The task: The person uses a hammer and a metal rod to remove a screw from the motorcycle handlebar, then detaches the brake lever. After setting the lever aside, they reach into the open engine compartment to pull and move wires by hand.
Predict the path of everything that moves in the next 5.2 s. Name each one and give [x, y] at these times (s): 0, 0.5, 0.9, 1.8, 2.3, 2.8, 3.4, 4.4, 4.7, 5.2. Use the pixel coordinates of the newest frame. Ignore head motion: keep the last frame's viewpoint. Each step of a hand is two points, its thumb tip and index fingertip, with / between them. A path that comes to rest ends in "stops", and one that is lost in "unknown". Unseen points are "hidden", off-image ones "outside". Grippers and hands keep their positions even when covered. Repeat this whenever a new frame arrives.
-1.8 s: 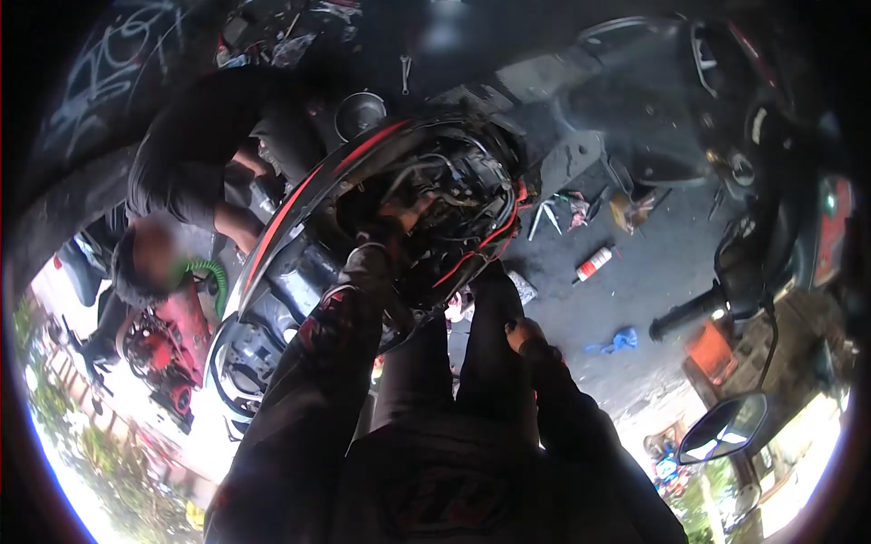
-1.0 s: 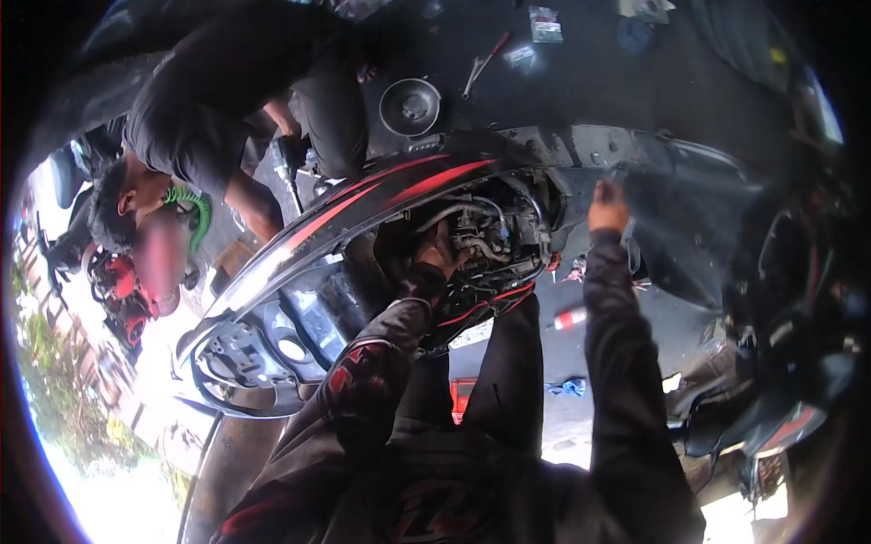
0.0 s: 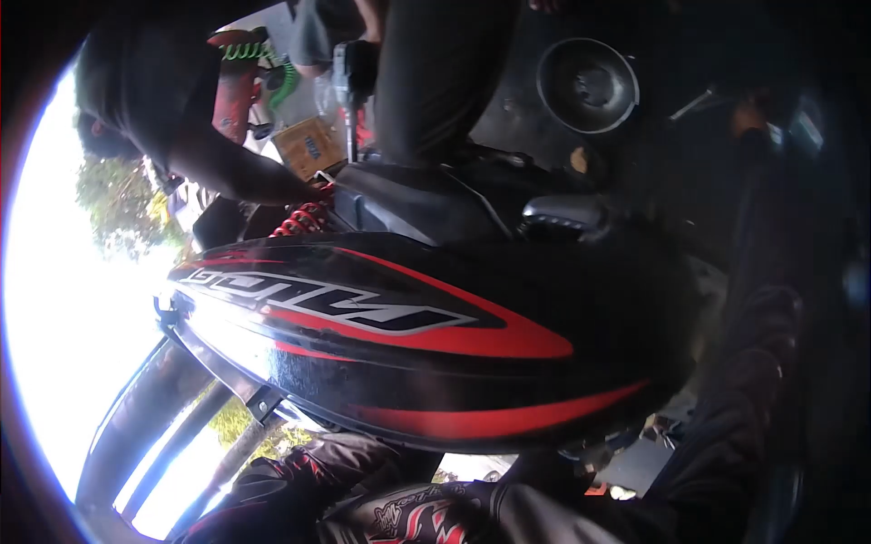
red-handled screwdriver: [724, 101] hidden hidden outside outside [367, 520] [403, 500] [434, 469] hidden hidden
left hand: [491, 431]/[496, 368] [495, 441]/[501, 382] [498, 424]/[503, 365] [515, 395]/[521, 339] [507, 402]/[513, 342] [511, 401]/[514, 334] [513, 388]/[513, 329] [516, 397]/[516, 333] [506, 386]/[505, 336] [514, 400]/[517, 341]
right hand: [738, 109]/[740, 94] [728, 125]/[735, 114] [743, 150]/[755, 144] outside outside [448, 489]/[464, 476] [471, 474]/[488, 465] [495, 432]/[519, 429] [459, 454]/[487, 453] [473, 443]/[504, 442]

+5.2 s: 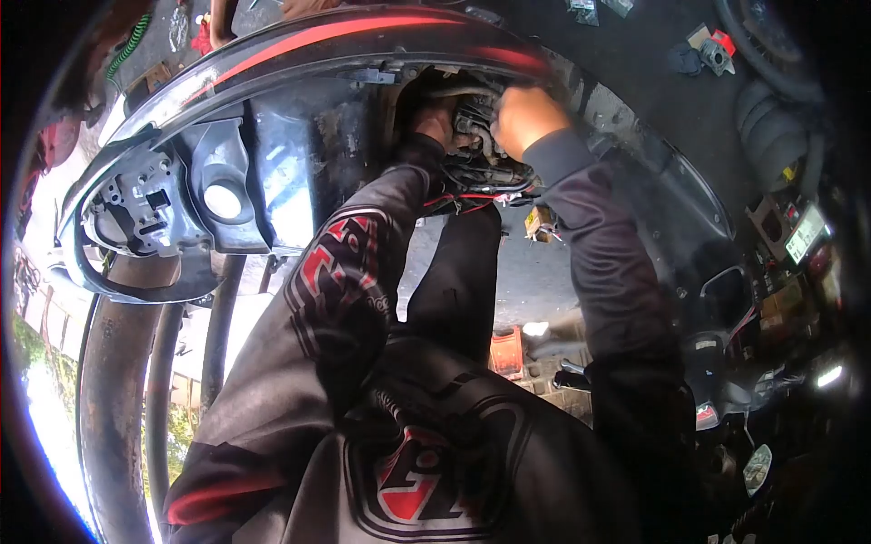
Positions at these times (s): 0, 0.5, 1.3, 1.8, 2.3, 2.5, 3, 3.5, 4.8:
red-handled screwdriver: hidden hidden [504, 169] [507, 147] [511, 144] [509, 144] [518, 150] stops
right hand: [496, 120]/[510, 115] [505, 117]/[515, 112] [505, 186]/[512, 174] [513, 153]/[512, 144] [517, 151]/[513, 139] [512, 149]/[509, 138] [524, 156]/[521, 143] stops

